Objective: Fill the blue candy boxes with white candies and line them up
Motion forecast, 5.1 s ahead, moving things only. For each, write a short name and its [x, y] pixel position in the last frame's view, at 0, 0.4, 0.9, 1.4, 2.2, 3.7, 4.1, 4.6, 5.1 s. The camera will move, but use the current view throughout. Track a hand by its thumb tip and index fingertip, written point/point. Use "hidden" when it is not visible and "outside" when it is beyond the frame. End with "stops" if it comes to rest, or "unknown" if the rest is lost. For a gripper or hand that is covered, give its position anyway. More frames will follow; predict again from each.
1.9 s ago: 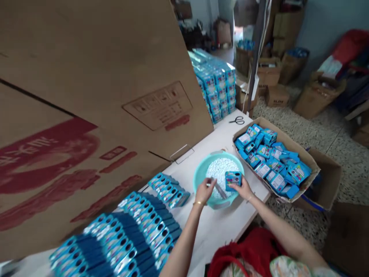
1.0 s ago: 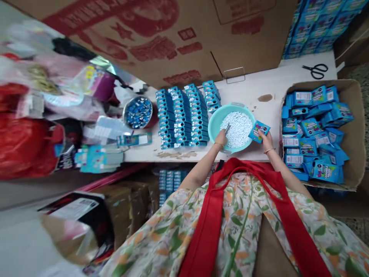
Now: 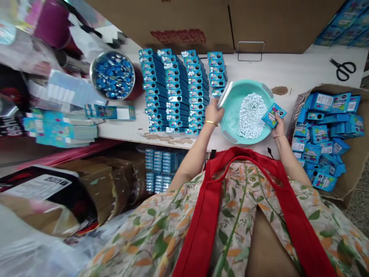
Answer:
narrow metal scoop: [225, 95] [227, 97] [240, 106] [247, 123] [255, 119] [252, 120] [255, 110] [248, 127] [253, 121]
blue candy box: [274, 115] [273, 121] [274, 116] [280, 119] [263, 120] [260, 120] [262, 121] [274, 115] [261, 119]
left hand: [222, 111]/[222, 105] [225, 108]/[222, 100] [233, 109]/[234, 109] [245, 126]/[249, 125] [246, 119]/[250, 117] [243, 121]/[246, 120] [243, 113]/[246, 112] [249, 129]/[252, 127] [242, 122]/[246, 120]
right hand: [274, 112]/[274, 111] [273, 118]/[275, 117] [271, 118]/[276, 117] [276, 122]/[283, 119] [266, 126]/[265, 118] [262, 126]/[262, 119] [263, 125]/[264, 118] [270, 121]/[276, 113] [264, 125]/[264, 118]

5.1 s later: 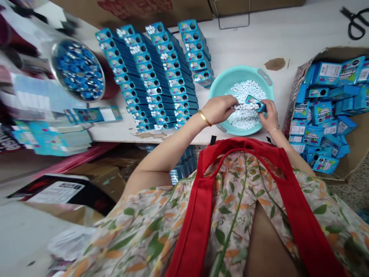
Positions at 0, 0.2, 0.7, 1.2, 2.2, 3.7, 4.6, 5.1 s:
narrow metal scoop: [244, 107] [247, 107] [242, 107] [244, 115] [246, 105] [230, 100] [233, 103] [243, 117]
blue candy box: [255, 104] [252, 106] [264, 99] [268, 98] [265, 98] [225, 106] [202, 91] [202, 91]
blue candy box: [318, 93] [318, 93] [318, 93] [318, 93] [318, 93] [318, 93] [313, 98] [282, 137]
left hand: [232, 110]/[237, 107] [240, 108]/[242, 111] [234, 110]/[239, 110] [237, 118]/[240, 114] [238, 108]/[242, 109] [221, 108]/[221, 100] [226, 104]/[228, 99] [240, 121]/[245, 119]
right hand: [258, 110]/[258, 102] [254, 112]/[253, 104] [261, 107]/[268, 98] [263, 106]/[269, 97] [262, 106]/[268, 97] [239, 115]/[242, 103] [313, 105]/[316, 98] [284, 141]/[288, 128]

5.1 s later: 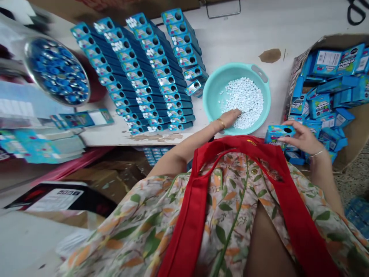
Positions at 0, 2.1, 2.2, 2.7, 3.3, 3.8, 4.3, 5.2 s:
narrow metal scoop: [240, 113] [244, 117] [241, 113] [246, 109] [243, 116] [239, 110] [243, 103] [244, 120]
blue candy box: [280, 134] [269, 101] [262, 105] [251, 108] [264, 98] [257, 103] [253, 108] [261, 98]
left hand: [237, 118]/[242, 116] [237, 121]/[238, 117] [234, 118]/[236, 113] [240, 113]/[242, 111] [239, 123]/[244, 120] [229, 117]/[233, 113] [233, 105]/[236, 105] [238, 124]/[240, 120]
right hand: [282, 138]/[286, 124] [264, 108]/[269, 97] [259, 111]/[263, 101] [250, 114]/[250, 104] [260, 105]/[266, 94] [256, 110]/[258, 100] [250, 112]/[251, 102] [257, 105]/[262, 94]

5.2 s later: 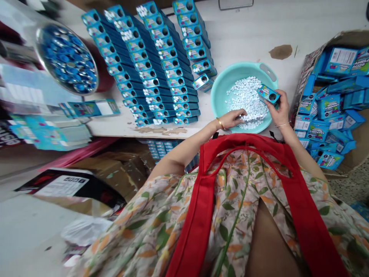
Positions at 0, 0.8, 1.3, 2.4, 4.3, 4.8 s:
teal plastic basin of white candies: [244, 97] [244, 97] [244, 97] [244, 97] [255, 92] [258, 92]
narrow metal scoop: [250, 118] [241, 95] [249, 115] [241, 92] [231, 106] [255, 102]
blue candy box: [269, 95] [258, 102] [265, 95] [252, 105] [205, 86] [205, 86]
blue candy box: hidden hidden hidden hidden [341, 104] [276, 132]
left hand: [243, 122]/[245, 118] [231, 100]/[235, 98] [243, 121]/[248, 119] [238, 109]/[238, 95] [227, 108]/[229, 108] [247, 104]/[250, 101]
right hand: [264, 103]/[270, 92] [257, 108]/[258, 98] [261, 103]/[266, 91] [250, 111]/[251, 100] [333, 105]/[360, 88] [284, 128]/[271, 124]

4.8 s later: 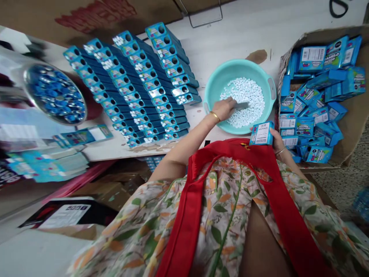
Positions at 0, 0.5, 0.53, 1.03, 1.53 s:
narrow metal scoop: [241, 105] [245, 113] [245, 114] [239, 110] [236, 111]
blue candy box: [262, 134] [272, 126] [274, 125] [279, 112] [253, 114]
left hand: [233, 109]/[236, 105] [240, 120]/[245, 117] [241, 121]/[246, 117] [235, 115]/[237, 108] [226, 114]/[229, 109]
right hand: [268, 129]/[257, 127] [287, 122]/[264, 125] [288, 121]/[264, 124] [280, 118]/[270, 115] [250, 121]/[253, 110]

